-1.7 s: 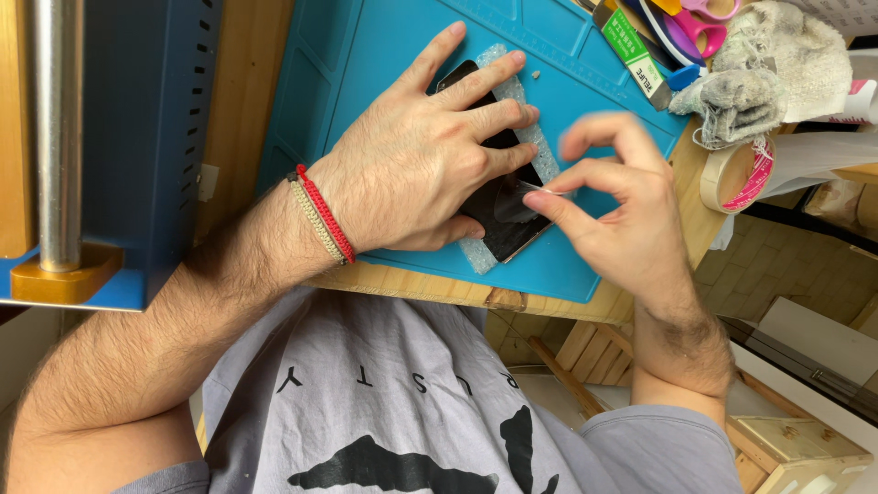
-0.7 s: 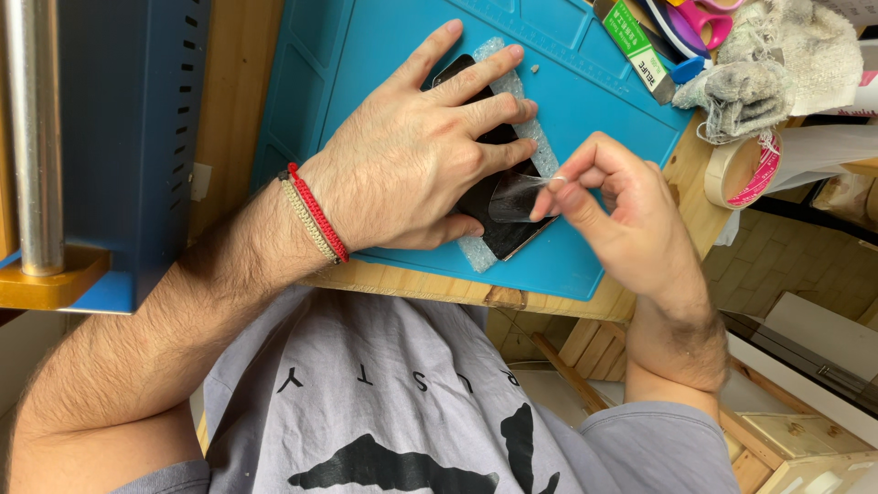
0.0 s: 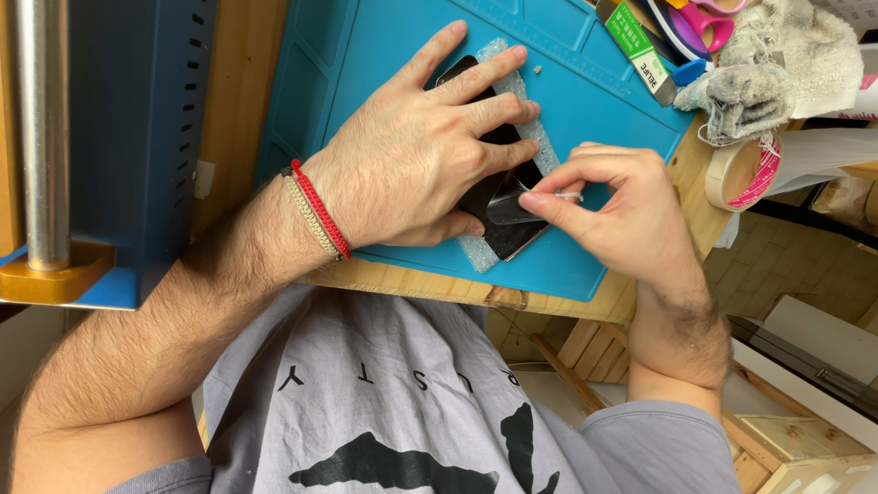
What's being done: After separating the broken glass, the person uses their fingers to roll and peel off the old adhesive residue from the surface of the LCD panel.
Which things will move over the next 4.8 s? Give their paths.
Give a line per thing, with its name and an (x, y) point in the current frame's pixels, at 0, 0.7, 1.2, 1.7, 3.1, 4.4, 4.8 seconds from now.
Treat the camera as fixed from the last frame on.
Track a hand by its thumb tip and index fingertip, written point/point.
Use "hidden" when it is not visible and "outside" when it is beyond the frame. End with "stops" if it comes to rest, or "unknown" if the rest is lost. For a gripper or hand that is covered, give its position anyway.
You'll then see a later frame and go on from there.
black phone LCD panel: (495, 158) (496, 157) (496, 157) (496, 159) (503, 155) (485, 144) (481, 146)
clear adhesive film: (525, 206) (528, 194) (530, 188) (524, 197) (527, 203) (512, 190) (525, 192)
white foam pad: (506, 155) (506, 155) (506, 155) (506, 155) (506, 155) (479, 155) (478, 153)
left hand: (467, 235)/(532, 146) (465, 238)/(531, 151) (466, 238)/(530, 149) (467, 236)/(532, 150) (486, 204)/(520, 161) (507, 271)/(491, 156) (495, 246)/(502, 166)
right hand: (522, 195)/(537, 200) (537, 170)/(550, 173) (542, 157)/(554, 156) (543, 187)/(551, 185) (503, 218)/(530, 208) (508, 209)/(518, 202) (506, 208)/(521, 200)

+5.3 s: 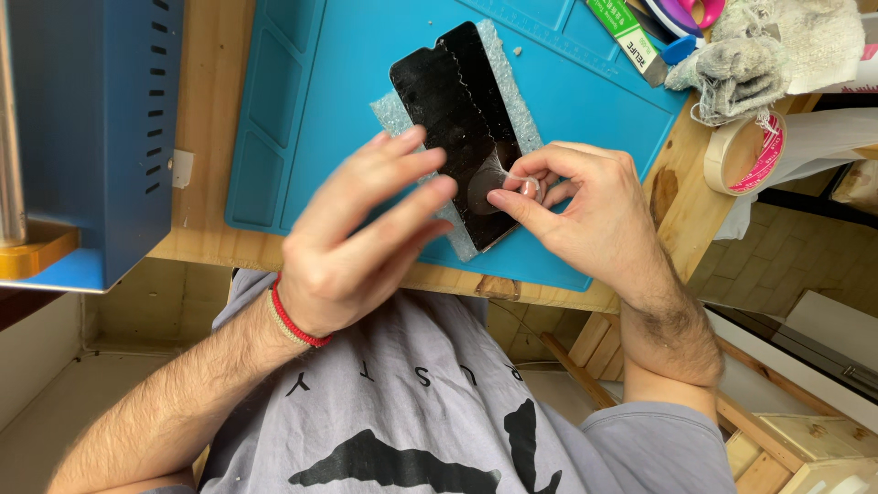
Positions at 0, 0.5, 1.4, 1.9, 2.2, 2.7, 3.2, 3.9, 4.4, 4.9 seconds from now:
black phone LCD panel: (465, 132) (492, 127) (493, 137) (481, 132) (490, 129) (495, 115) stops
clear adhesive film: (502, 173) (504, 176) (501, 192) (493, 185) (488, 178) (486, 173) (477, 175) (500, 201) (508, 204) (502, 199)
white foam pad: (461, 140) (455, 148) (448, 150) (456, 147) (469, 138) (463, 108) stops
left hand: (446, 225)/(450, 189) (477, 240)/(443, 132) (493, 139)/(448, 12) (500, 268)/(464, 146) (482, 235)/(453, 117) (485, 253)/(445, 162) (469, 221)/(408, 148) (480, 219)/(414, 153) (481, 220)/(416, 152) (482, 220)/(421, 149)
right hand: (491, 192)/(505, 187) (497, 185)/(509, 186) (492, 198)/(504, 205) (481, 191)/(492, 194) (478, 186)/(488, 187) (465, 173)/(482, 178) (467, 182)/(477, 187) (512, 200)/(520, 201) (533, 207)/(540, 205) (522, 212)/(528, 200)

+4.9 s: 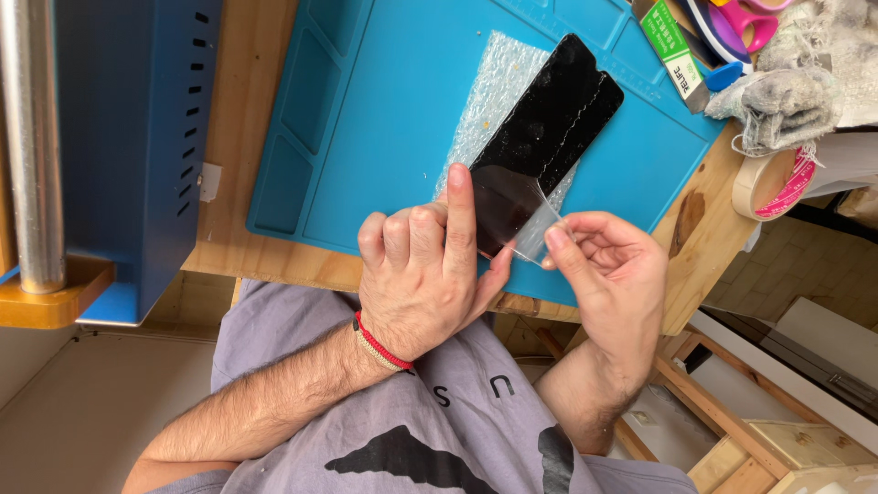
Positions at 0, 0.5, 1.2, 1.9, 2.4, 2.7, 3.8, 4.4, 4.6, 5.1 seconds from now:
clear adhesive film: (530, 220) (525, 220) (539, 209) (556, 224) (524, 209) (526, 208) (534, 200) (535, 227) (533, 233) (515, 207)
left hand: (512, 244)/(457, 171) (501, 251)/(470, 172) (509, 245)/(471, 170) (510, 248)/(469, 171) (517, 254)/(472, 178) (527, 279)/(477, 180) (506, 248)/(471, 171) (510, 248)/(470, 171) (508, 248)/(468, 171) (504, 247)/(449, 172)
right hand: (550, 235)/(557, 222) (488, 257)/(507, 242) (543, 215)/(551, 218) (559, 259)/(566, 203) (496, 238)/(506, 235) (492, 233)/(499, 235) (551, 206)/(561, 209) (548, 271)/(561, 247) (518, 298)/(530, 224) (486, 212)/(494, 235)

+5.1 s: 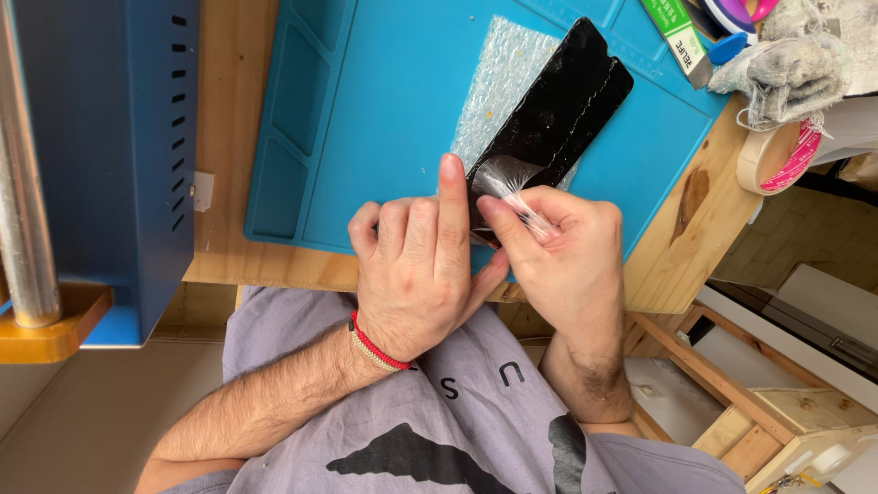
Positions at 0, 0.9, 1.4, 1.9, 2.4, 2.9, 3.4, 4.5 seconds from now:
clear adhesive film: (516, 196) (525, 195) (529, 195) (534, 196) (545, 193) (550, 192) (559, 208) (539, 186)
left hand: (507, 238)/(447, 165) (519, 233)/(440, 157) (517, 232)/(435, 156) (518, 234)/(430, 159) (517, 233)/(433, 159) (516, 231)/(436, 157) stops
right hand: (487, 202)/(496, 226) (546, 196)/(547, 209) (559, 194)/(558, 205) (568, 200)/(568, 210) (586, 191)/(584, 201) (597, 194)/(591, 213) (585, 220)/(644, 187) (520, 197)/(537, 217)

